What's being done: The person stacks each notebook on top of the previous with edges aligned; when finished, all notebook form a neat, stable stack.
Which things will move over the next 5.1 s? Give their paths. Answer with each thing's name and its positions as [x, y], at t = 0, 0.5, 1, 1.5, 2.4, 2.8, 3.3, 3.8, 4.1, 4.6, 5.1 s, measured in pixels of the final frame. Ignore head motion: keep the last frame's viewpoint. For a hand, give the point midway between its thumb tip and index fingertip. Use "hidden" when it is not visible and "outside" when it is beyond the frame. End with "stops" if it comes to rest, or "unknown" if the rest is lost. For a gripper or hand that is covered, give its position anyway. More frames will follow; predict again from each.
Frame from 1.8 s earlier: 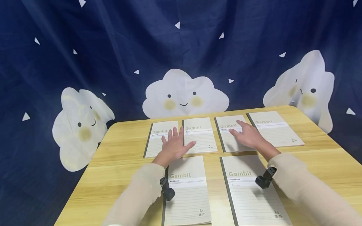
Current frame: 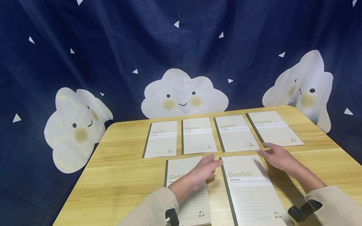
left hand: [218, 160] [222, 165] [225, 167] [225, 167] [223, 168] [226, 174] [225, 173] [224, 171] stops
right hand: [260, 148] [262, 155] [264, 158] [263, 158] [265, 160] [266, 163] [264, 165] [262, 167] [261, 167] [261, 167] [261, 164]

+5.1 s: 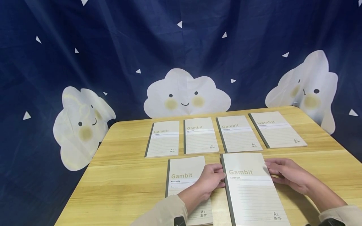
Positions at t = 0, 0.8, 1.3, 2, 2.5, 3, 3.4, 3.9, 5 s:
white Gambit notebook: [252, 188] [252, 186] [250, 183] [239, 172] [224, 161] [213, 153] [210, 146] [207, 140] [200, 134]
left hand: [224, 171] [224, 170] [223, 168] [214, 162] [200, 155] [190, 149] [188, 141] [186, 140] [182, 133]
right hand: [264, 165] [265, 165] [263, 168] [253, 158] [238, 151] [228, 147] [224, 141] [220, 134] [214, 130]

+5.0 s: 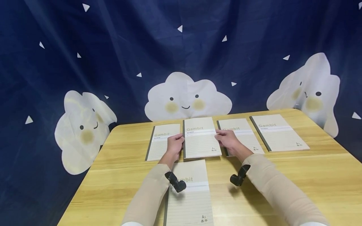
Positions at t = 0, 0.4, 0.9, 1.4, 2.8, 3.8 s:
left hand: [183, 136] [183, 136] [183, 137] [184, 136] [178, 140] [168, 157]
right hand: [215, 133] [215, 133] [213, 137] [216, 138] [214, 137] [212, 154]

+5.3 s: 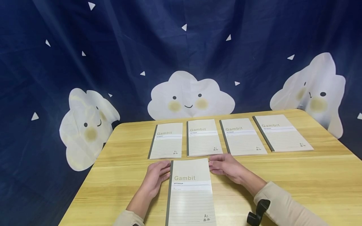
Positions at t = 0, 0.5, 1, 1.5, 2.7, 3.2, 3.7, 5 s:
white Gambit notebook: [191, 191] [191, 191] [191, 191] [191, 190] [201, 163] [208, 150] [207, 138] [204, 136]
left hand: [168, 163] [168, 164] [169, 167] [170, 168] [180, 156] [189, 151] [189, 139] [188, 137]
right hand: [209, 163] [209, 162] [208, 165] [207, 171] [218, 157] [223, 146] [221, 134] [218, 132]

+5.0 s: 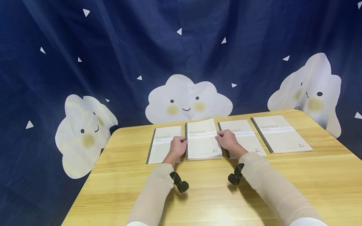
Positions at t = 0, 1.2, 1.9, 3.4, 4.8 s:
left hand: [187, 140] [186, 142] [161, 140] [147, 152] [148, 152]
right hand: [216, 135] [216, 136] [203, 136] [175, 146] [174, 145]

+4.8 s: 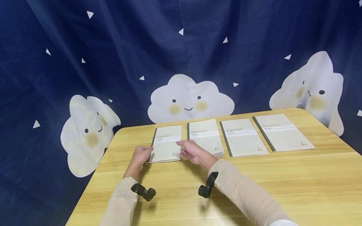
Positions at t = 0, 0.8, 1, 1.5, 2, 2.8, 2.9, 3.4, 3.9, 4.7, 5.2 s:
white Gambit notebook: [166, 143] [166, 143] [166, 142] [167, 141] [168, 140] [180, 133] [183, 133] [196, 131] [203, 135] [205, 138] [205, 138]
left hand: [151, 151] [148, 152] [147, 151] [148, 149] [149, 149] [162, 143] [165, 143] [179, 142] [187, 145] [189, 147] [188, 147]
right hand: [176, 144] [179, 145] [178, 146] [178, 146] [180, 144] [196, 140] [199, 139] [213, 138] [220, 141] [220, 145] [220, 146]

